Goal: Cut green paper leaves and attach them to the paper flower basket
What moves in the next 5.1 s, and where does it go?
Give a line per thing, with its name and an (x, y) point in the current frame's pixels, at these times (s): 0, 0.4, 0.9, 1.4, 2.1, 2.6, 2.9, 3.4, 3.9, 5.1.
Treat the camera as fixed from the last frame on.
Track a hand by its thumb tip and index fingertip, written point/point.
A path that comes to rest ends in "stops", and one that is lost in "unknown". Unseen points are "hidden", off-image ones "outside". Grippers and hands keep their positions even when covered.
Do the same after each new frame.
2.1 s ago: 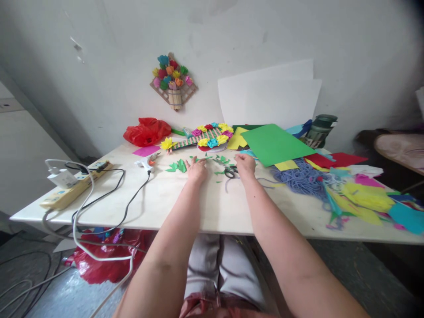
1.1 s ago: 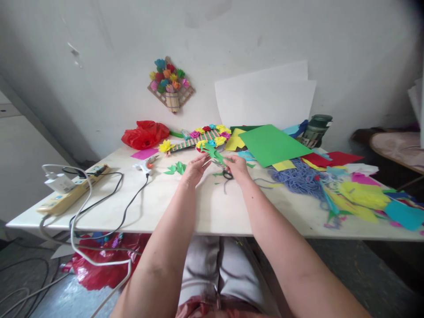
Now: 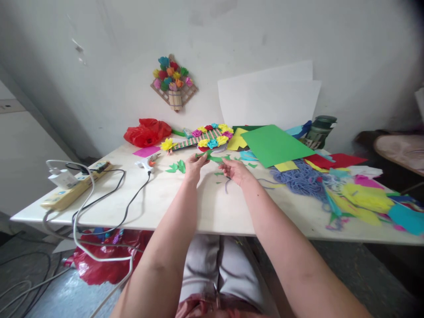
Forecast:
jagged green paper scrap: (212, 158) (212, 161) (212, 158) (214, 155) (209, 157) (208, 158) (207, 158) (204, 160) (206, 157) (203, 154)
left hand: (207, 154)/(205, 157) (207, 154)/(203, 159) (197, 149)/(199, 154) (204, 150)/(206, 153) (215, 161)/(212, 167) (217, 164)/(215, 166) (214, 164)/(213, 166) (211, 164)/(211, 161) (213, 161)/(211, 160) (214, 157)/(209, 162)

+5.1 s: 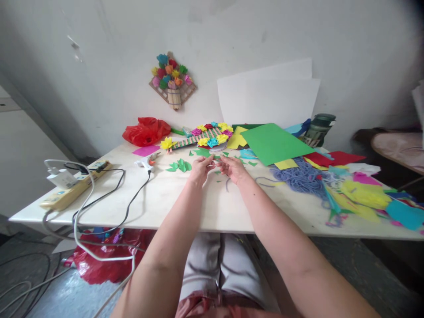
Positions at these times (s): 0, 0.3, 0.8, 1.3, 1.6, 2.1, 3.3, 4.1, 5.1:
left hand: (214, 155)/(210, 160) (216, 156)/(212, 160) (216, 157)/(212, 160) (215, 157)/(210, 160) (221, 159)/(221, 162) (219, 158)/(215, 161) (216, 157)/(212, 161) (214, 157)/(213, 160) (216, 159)/(209, 165)

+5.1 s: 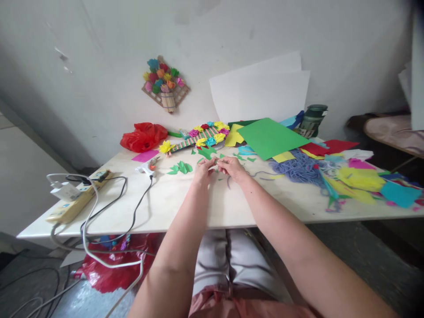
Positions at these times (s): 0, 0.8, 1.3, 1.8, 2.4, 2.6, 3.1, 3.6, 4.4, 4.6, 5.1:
jagged green paper scrap: (207, 153) (209, 149) (204, 152) (201, 153) (202, 153) (202, 153) (200, 151) stops
black-handled scissors: hidden hidden (228, 167) (228, 167) (228, 164) (230, 164) (232, 163) (228, 159) (219, 164) stops
left hand: (215, 158)/(209, 165) (217, 156)/(215, 159) (215, 155)/(212, 160) (212, 155)/(209, 160) (210, 156)/(206, 159) (210, 156)/(206, 159) (208, 155)/(204, 156) (203, 154)/(199, 156) (203, 155)/(201, 155) stops
right hand: (216, 163)/(217, 166) (218, 158)/(224, 165) (229, 151)/(227, 156) (232, 170)/(233, 167) (234, 168)/(232, 165) (236, 169)/(235, 165) (232, 166)/(231, 162) (221, 159)/(225, 161) (213, 163)/(216, 166) stops

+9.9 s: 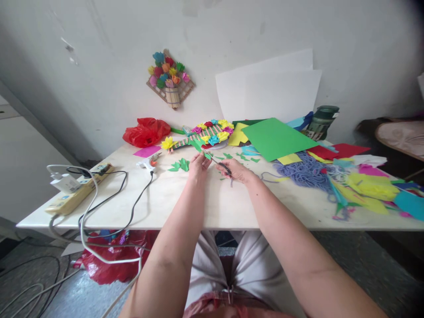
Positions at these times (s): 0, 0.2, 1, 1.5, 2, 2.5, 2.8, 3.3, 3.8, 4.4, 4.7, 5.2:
jagged green paper scrap: (199, 148) (199, 148) (198, 148) (199, 149) (199, 149) (198, 150) (198, 150) (198, 150) (200, 147) (205, 143) (212, 143) (215, 142)
left hand: (203, 151)/(200, 154) (201, 152)/(199, 154) (200, 150)/(198, 153) (200, 151)/(198, 153) (203, 151)/(200, 154) (201, 150)/(198, 154) (201, 149)/(198, 154) (200, 149)/(197, 155) (206, 150)/(202, 152) (212, 154)/(207, 147) (215, 156)/(212, 148) (216, 157)/(214, 147)

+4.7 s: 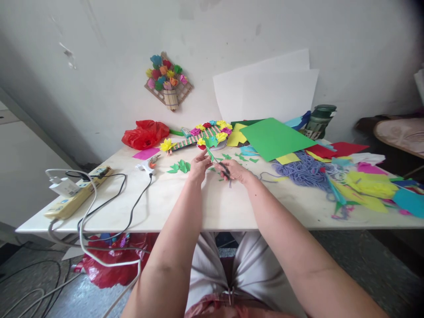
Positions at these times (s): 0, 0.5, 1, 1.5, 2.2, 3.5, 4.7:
jagged green paper scrap: (210, 144) (213, 144) (214, 143) (213, 144) (212, 144) (213, 145) (213, 156)
black-handled scissors: (221, 165) (224, 164) (224, 164) (224, 164) (223, 164) (223, 164) (224, 155)
left hand: (213, 157)/(210, 149) (214, 158)/(212, 148) (215, 159)/(213, 147) (215, 159)/(212, 146) (216, 156)/(212, 160) stops
right hand: (212, 165)/(219, 171) (216, 162)/(218, 169) (216, 161)/(217, 167) (215, 162)/(218, 168) (213, 165)/(218, 168) (214, 164)/(221, 169) (214, 162)/(219, 158)

